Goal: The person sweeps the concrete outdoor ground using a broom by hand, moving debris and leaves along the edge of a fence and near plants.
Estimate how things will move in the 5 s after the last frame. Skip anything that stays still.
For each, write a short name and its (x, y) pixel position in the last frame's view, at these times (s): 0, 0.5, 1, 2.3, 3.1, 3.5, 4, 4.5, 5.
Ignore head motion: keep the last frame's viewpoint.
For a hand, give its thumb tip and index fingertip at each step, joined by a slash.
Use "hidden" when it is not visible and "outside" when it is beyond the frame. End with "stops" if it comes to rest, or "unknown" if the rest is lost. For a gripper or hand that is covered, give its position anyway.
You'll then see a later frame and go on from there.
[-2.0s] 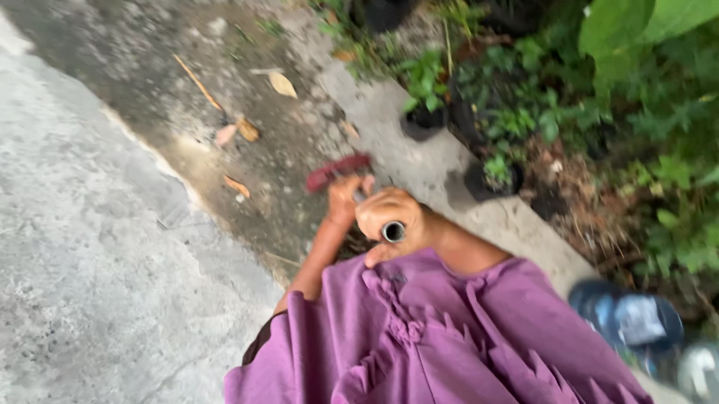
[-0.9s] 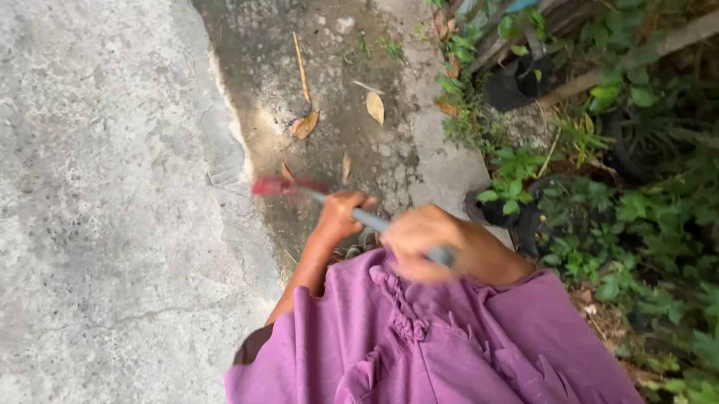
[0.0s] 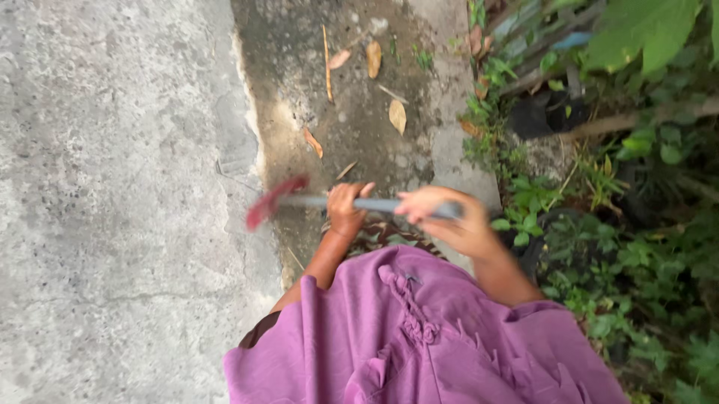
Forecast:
red broom with gray handle: (343, 203) (346, 159) (319, 152) (345, 55) (385, 86) outside outside outside outside
long tan twig: (327, 64) (327, 64) (327, 64) outside outside outside outside outside outside
pale yellow oval leaf: (398, 116) (398, 116) (398, 116) (398, 116) (398, 116) outside outside outside outside
golden brown dry leaf: (373, 58) (373, 58) (373, 58) outside outside outside outside outside outside
pinkish dry leaf: (338, 58) (338, 58) (338, 58) (331, 18) (351, 20) (351, 20) (351, 20) outside outside
narrow curled orange leaf: (313, 143) (289, 99) (329, 32) hidden hidden hidden hidden hidden hidden
left hand: (370, 187)/(362, 192) (378, 142)/(375, 140) (343, 140)/(341, 138) (365, 53)/(364, 49) (406, 117)/(411, 105) (415, 21)/(414, 16) outside outside outside
right hand: (421, 224)/(422, 219) (367, 223)/(392, 217) (369, 142)/(381, 155) (315, 114)/(343, 113) (356, 72)/(382, 78) outside outside outside outside

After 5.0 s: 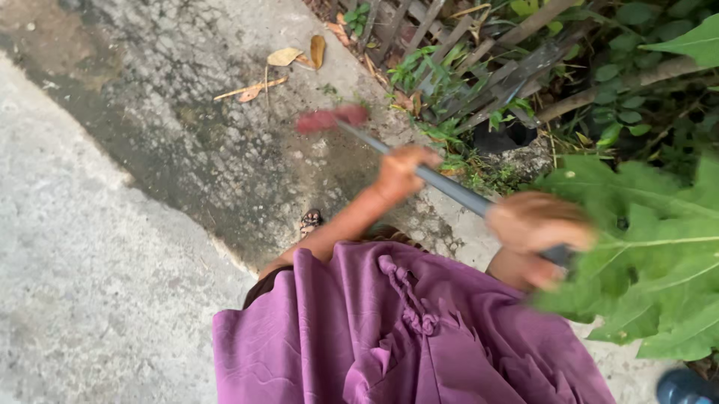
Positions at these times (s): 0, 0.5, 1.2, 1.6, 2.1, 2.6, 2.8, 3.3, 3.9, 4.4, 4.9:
red broom with gray handle: (413, 167) (407, 156) (372, 155) (308, 131) (311, 138) (300, 131) (291, 82) outside outside outside outside
long tan twig: (249, 89) (249, 89) (249, 89) (249, 89) (249, 89) (249, 89) (249, 89) outside outside outside outside
pale yellow oval leaf: (284, 56) (284, 56) (284, 56) (284, 56) (284, 56) (284, 56) (284, 56) outside outside outside outside
pinkish dry leaf: (250, 93) (250, 93) (250, 93) (250, 93) (250, 93) (250, 93) (250, 93) outside outside stops
left hand: (436, 165)/(434, 161) (408, 162)/(416, 155) (390, 158)/(389, 153) (329, 128)/(324, 128) (347, 138)/(342, 137) (332, 138)/(330, 131) (320, 90)/(313, 89) (318, 21)/(314, 19) (390, 6)/(389, 0) outside outside
right hand: (528, 279)/(517, 253) (449, 205)/(467, 209) (445, 200)/(458, 203) (334, 198)/(344, 199) (342, 189)/(356, 185) (309, 166)/(328, 171) (304, 118)/(319, 118) (340, 20)/(355, 16) outside outside outside

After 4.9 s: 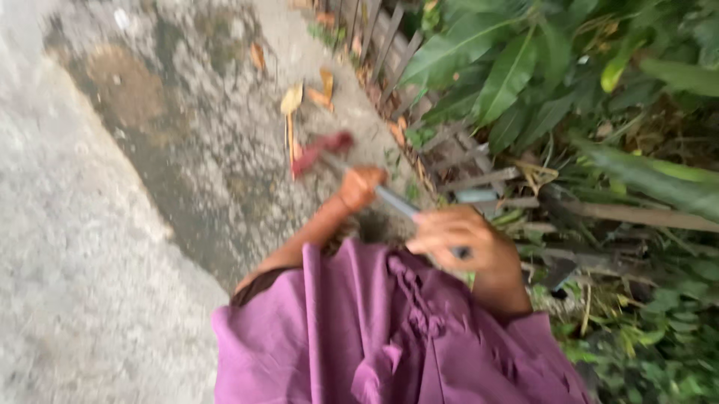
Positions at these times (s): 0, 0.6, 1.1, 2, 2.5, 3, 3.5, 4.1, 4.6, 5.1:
red broom with gray handle: (372, 187) (340, 128) (272, 91) outside outside outside outside outside outside outside
pinkish dry leaf: (297, 149) (297, 149) (297, 149) (297, 149) (297, 149) outside (281, 19) stops
left hand: (379, 185)/(381, 181) (367, 140)/(366, 128) (305, 92)/(300, 93) outside outside outside outside outside outside outside
right hand: (430, 245)/(417, 245) (379, 184)/(372, 173) (275, 149)/(284, 144) outside outside outside outside outside outside outside

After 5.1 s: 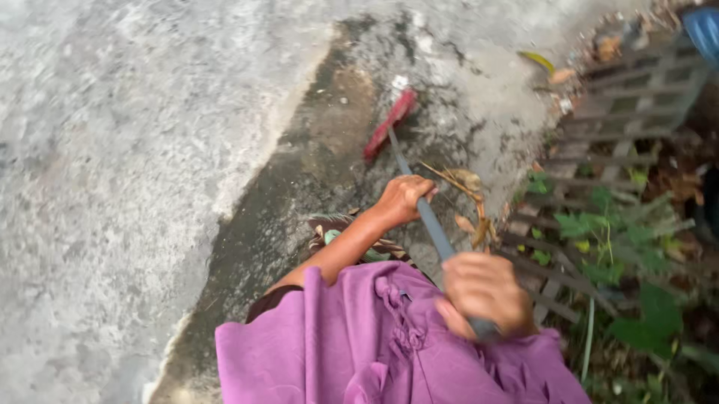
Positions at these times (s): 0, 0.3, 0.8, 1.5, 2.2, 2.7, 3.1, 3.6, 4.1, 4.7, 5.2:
red broom with gray handle: (418, 199) (381, 162) (530, 273) (579, 355) outside (582, 401) (588, 372) (573, 371) outside (603, 335) outside
pinkish dry leaf: (464, 223) (464, 223) (464, 223) (464, 223) (464, 223) (596, 306) (650, 232) (675, 199) (675, 199) (675, 199) hidden
left hand: (426, 197)/(427, 189) (380, 171)/(380, 164) (507, 258)/(504, 255) (547, 330)/(557, 330) outside (525, 374)/(531, 377) (546, 361)/(553, 358) (525, 351)/(530, 353) (547, 382)/(552, 389) (556, 314)/(568, 317) (584, 397)/outside
right hand: (437, 298)/(457, 303) (430, 226)/(432, 219) (590, 368)/(597, 382) outside outside outside outside outside outside outside outside

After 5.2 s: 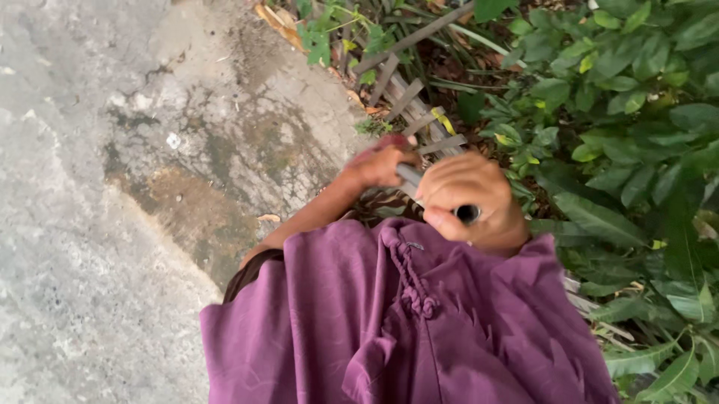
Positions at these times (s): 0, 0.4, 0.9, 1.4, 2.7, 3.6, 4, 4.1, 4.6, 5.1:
red broom with gray handle: (400, 169) (383, 150) (396, 165) (253, 81) (89, 104) outside outside outside outside outside
left hand: (402, 179)/(414, 169) (385, 159)/(389, 150) (404, 177)/(413, 168) (297, 90)/(287, 78) (144, 99)/(133, 92) (28, 3)/outside (32, 2)/outside outside outside outside
right hand: (428, 207)/(435, 205) (447, 215)/(459, 221) (475, 227)/(486, 231) (328, 110)/(329, 88) (88, 61)/(86, 63) outside outside outside outside outside

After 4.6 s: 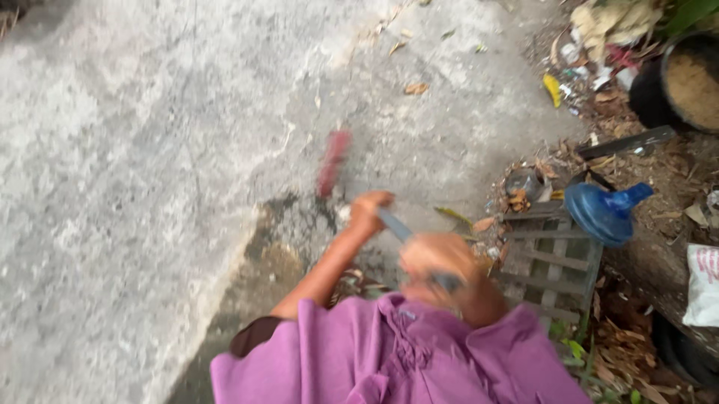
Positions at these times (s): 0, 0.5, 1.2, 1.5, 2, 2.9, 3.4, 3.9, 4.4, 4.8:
red broom with gray handle: (380, 213) (398, 201) (364, 102) (401, 95) (484, 42) (492, 25) (491, 53) (529, 82) (494, 80) (468, 11)
left hand: (389, 216)/(390, 200) (410, 201)/(409, 197) (361, 120)/(365, 111) (396, 118)/(402, 109) (484, 80)/(483, 80) (497, 67)/(499, 66) (488, 96)/(488, 95) (521, 134)/(526, 131) (496, 122)/(506, 115) (465, 55)/(469, 49)
right hand: (407, 288)/(424, 275) (395, 221)/(408, 232) (391, 117)/(405, 121) (422, 90)/(433, 98) (493, 35)/(514, 42) outside (530, 12)/(536, 28) (523, 57)/(537, 67) (489, 60)/(496, 54) outside

